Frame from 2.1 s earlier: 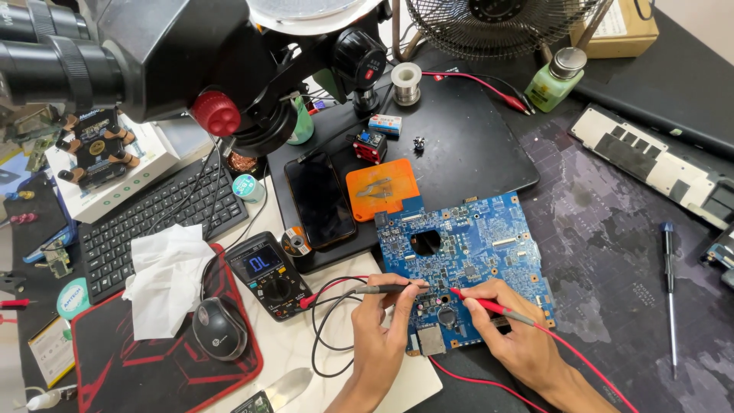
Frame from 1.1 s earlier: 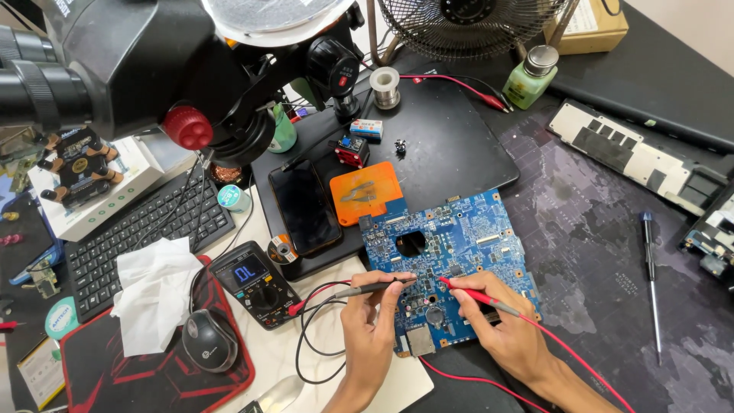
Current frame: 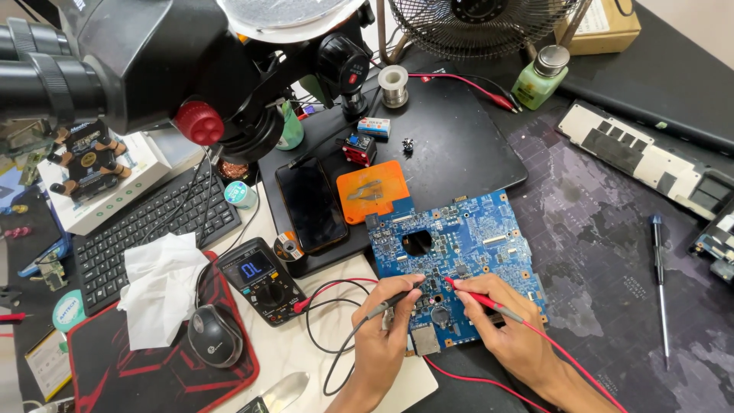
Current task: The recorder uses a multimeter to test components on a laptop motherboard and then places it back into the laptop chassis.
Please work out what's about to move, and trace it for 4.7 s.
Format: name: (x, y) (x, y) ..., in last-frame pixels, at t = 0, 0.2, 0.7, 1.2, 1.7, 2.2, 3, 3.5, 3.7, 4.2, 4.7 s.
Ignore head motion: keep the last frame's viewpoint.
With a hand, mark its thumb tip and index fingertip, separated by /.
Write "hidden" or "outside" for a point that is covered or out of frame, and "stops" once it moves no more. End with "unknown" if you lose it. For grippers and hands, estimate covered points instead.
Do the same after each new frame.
black multimeter probe: (395, 299) (396, 301) (396, 301) (391, 299) (383, 295) (383, 295) (387, 296) (371, 294) (371, 293) (376, 295) (379, 295)
left hand: (415, 293)/(413, 288) (418, 295)/(413, 289) (418, 296)/(413, 289) (414, 293)/(412, 287) (406, 291)/(405, 283) (407, 291)/(405, 283) (410, 291)/(408, 286) (394, 289)/(394, 282) (394, 289)/(393, 283) (398, 291)/(396, 285) (401, 291)/(398, 286)

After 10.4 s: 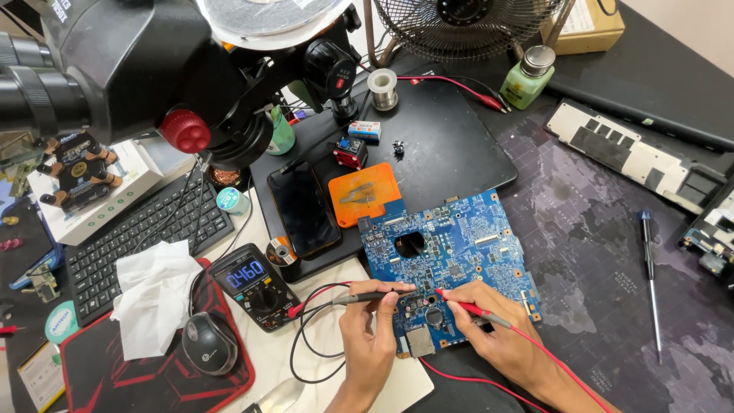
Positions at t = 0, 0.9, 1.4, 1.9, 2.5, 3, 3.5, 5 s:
red multimeter probe: (473, 307) (472, 307) (471, 305) (489, 296) (476, 282) stops
black multimeter probe: (369, 296) (371, 295) (373, 296) (365, 292) (368, 278) stops
left hand: (392, 293)/(391, 289) (392, 292)/(394, 289) (394, 292)/(392, 290) (387, 289)/(389, 285) (392, 276)/(391, 271) stops
right hand: (454, 309)/(452, 298) (452, 308)/(450, 296) (452, 308)/(447, 293) (465, 296)/(462, 286) (457, 283)/(458, 275) stops

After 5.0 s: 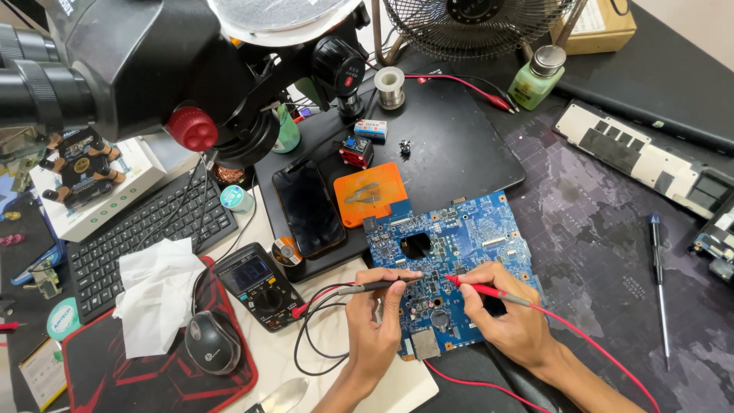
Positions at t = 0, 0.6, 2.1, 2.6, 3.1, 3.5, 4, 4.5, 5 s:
red multimeter probe: (486, 290) (484, 293) (483, 293) (483, 294) (483, 293) (483, 291) (482, 292) (478, 299) (458, 314)
black multimeter probe: (377, 285) (380, 285) (343, 288) (350, 290) stops
left hand: (401, 283)/(396, 278) (403, 283)/(398, 278) (362, 281)/(361, 281) (369, 282)/(368, 283) stops
right hand: (464, 290)/(465, 280) (463, 293)/(464, 283) (462, 293)/(464, 284) (462, 293)/(464, 284) (462, 292)/(464, 283) (463, 291)/(463, 281) (461, 292)/(462, 279) (459, 296)/(460, 285) (448, 310)/(447, 296)

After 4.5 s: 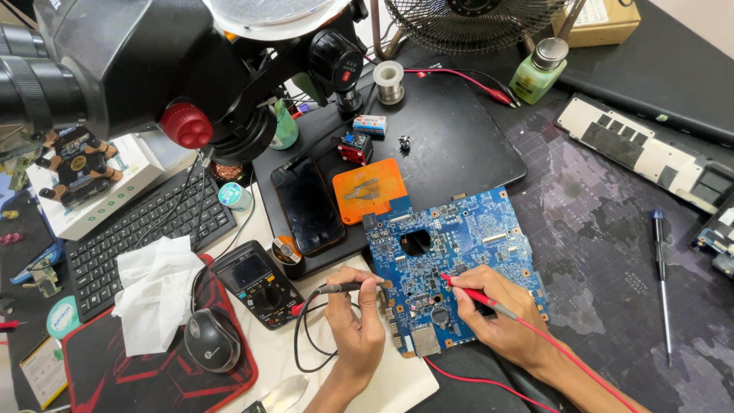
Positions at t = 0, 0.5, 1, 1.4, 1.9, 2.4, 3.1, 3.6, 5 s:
red multimeter probe: (478, 296) (458, 312) (437, 308) (437, 308) (436, 307) (437, 308) (456, 356) (403, 294) (539, 205)
black multimeter probe: (349, 287) (351, 287) (354, 287) (354, 288) (355, 288) (357, 287) (356, 288) hidden (530, 211)
left hand: (370, 279)/(369, 283) (370, 280)/(368, 283) (372, 281)/(371, 283) (374, 281)/(371, 283) (374, 282)/(372, 283) (374, 282)/(372, 285) (373, 294)/(376, 287) (398, 317)/(401, 303) (367, 353)/(370, 363)
right hand: (458, 293)/(460, 282) (447, 308)/(446, 293) (432, 320)/(429, 298) (432, 318)/(429, 297) (433, 317)/(429, 297) (434, 320)/(428, 297) (430, 337)/(437, 322) (388, 315)/(392, 294) (532, 215)/(513, 230)

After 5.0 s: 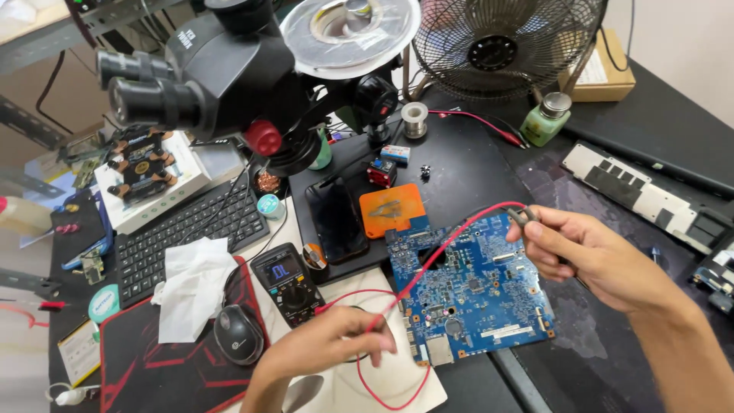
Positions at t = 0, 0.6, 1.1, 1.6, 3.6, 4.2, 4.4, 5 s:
blue laptop motherboard: (468, 285) (468, 289) (494, 280) (497, 284) (485, 313) outside outside outside
red multimeter probe: (539, 227) (444, 270) (476, 259) (564, 154) (560, 189) stops
black multimeter probe: (531, 233) (442, 275) (472, 264) hidden (557, 192) stops
left hand: (384, 341)/(385, 353) (362, 308)/(365, 331) (292, 280)/(300, 280) (311, 282)/(323, 259) (418, 277)/(426, 267) (706, 244)/(711, 250) outside outside/(730, 229)
right hand: (531, 227)/(515, 241) (425, 289)/(436, 269) (447, 276)/(466, 267) (574, 158)/(568, 180) outside outside outside outside

